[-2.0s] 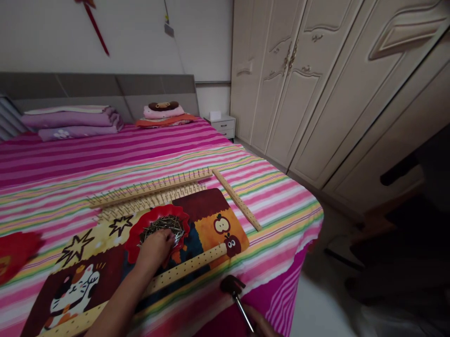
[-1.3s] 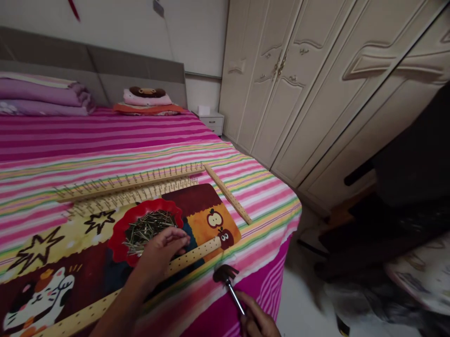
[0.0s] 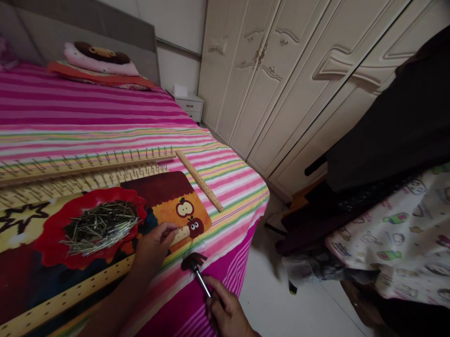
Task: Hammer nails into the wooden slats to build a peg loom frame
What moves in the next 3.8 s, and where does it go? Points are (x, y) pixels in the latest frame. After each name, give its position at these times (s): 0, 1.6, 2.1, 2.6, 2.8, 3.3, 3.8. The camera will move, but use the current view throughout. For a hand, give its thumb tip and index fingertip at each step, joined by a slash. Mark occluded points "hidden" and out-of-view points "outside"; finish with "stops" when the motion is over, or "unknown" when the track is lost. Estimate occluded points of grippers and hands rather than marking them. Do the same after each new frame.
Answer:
small metal nail: hidden hidden (100, 235) (159, 241) (161, 239) (165, 235) (169, 232)
left hand: (179, 231)/(178, 231) (107, 242)/(114, 246) (103, 238)/(102, 243) (150, 245)/(157, 248) (155, 243)/(160, 247) (163, 236)/(166, 242) (170, 232)/(171, 231)

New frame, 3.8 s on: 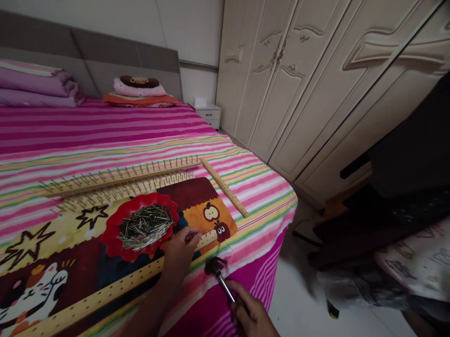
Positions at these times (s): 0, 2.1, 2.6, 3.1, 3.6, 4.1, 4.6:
small metal nail: hidden hidden hidden (162, 241) (192, 242) (193, 237) (194, 236)
left hand: (199, 233)/(199, 232) (145, 242)/(149, 245) (142, 237)/(142, 242) (165, 242)/(165, 247) (195, 246)/(192, 245) (194, 237)/(194, 237) (194, 238)/(196, 240)

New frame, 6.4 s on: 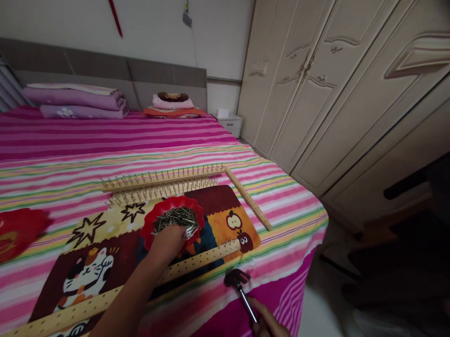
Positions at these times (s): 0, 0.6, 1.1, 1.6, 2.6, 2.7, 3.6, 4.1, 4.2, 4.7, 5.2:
small metal nail: hidden hidden (178, 223) (181, 229) hidden hidden (210, 244) (213, 247) stops
left hand: (181, 237)/(184, 241) (180, 235)/(181, 240) (179, 227)/(179, 222) (183, 232)/(183, 228) (203, 242)/(203, 247) (205, 242)/(205, 246) (207, 251)/(209, 244) (216, 253)/(212, 247) (216, 250)/(213, 246) (216, 246)/(214, 242) (214, 248)/(216, 249)

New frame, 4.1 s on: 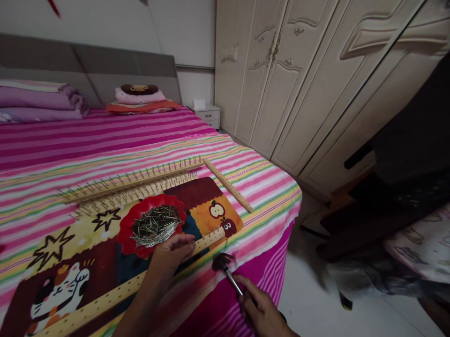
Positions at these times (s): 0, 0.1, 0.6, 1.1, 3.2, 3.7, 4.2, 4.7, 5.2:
small metal nail: hidden hidden hidden hidden hidden hidden (167, 240) (178, 234) (183, 246)
left hand: (197, 244)/(194, 239) (197, 241)/(195, 238) (198, 237)/(198, 234) (197, 239)/(200, 241) (153, 240)/(162, 240) (155, 235)/(155, 240) (162, 246)/(167, 238) (179, 248)/(180, 236) (183, 251)/(183, 246)

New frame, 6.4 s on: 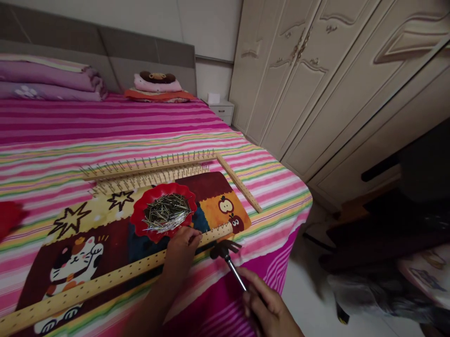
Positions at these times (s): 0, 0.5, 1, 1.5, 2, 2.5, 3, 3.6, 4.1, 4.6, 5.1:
claw hammer with metal shaft: (231, 266) (218, 243) (226, 258) (232, 270) (232, 271) (232, 271) (232, 271) (231, 272) (208, 247) (221, 262) (230, 273)
small metal nail: hidden hidden hidden hidden (169, 226) (184, 239) (192, 232) (194, 237) (193, 240) hidden hidden
left hand: (200, 235)/(202, 238) (198, 237)/(201, 241) (170, 230)/(174, 230) (166, 225)/(167, 231) (171, 229)/(169, 224) (184, 246)/(184, 240) (195, 234)/(192, 231) (193, 236)/(194, 237) (192, 239)/(193, 245) (173, 232)/(177, 232) (166, 224)/(168, 228)
right hand: (244, 287)/(235, 267) (231, 266)/(221, 244) unknown

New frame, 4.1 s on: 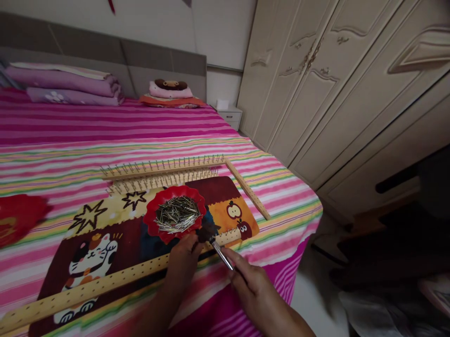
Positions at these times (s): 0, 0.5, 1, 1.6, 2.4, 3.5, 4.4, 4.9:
claw hammer with metal shaft: (219, 250) (230, 267) (237, 280) (239, 281) (239, 281) (231, 276) hidden hidden
left hand: (201, 241)/(202, 247) (184, 234)/(187, 233) (176, 225)/(178, 229) (189, 243)/(190, 236) (193, 242)/(192, 238) (195, 243)/(196, 245) (170, 232)/(174, 233) (170, 225)/(170, 231)

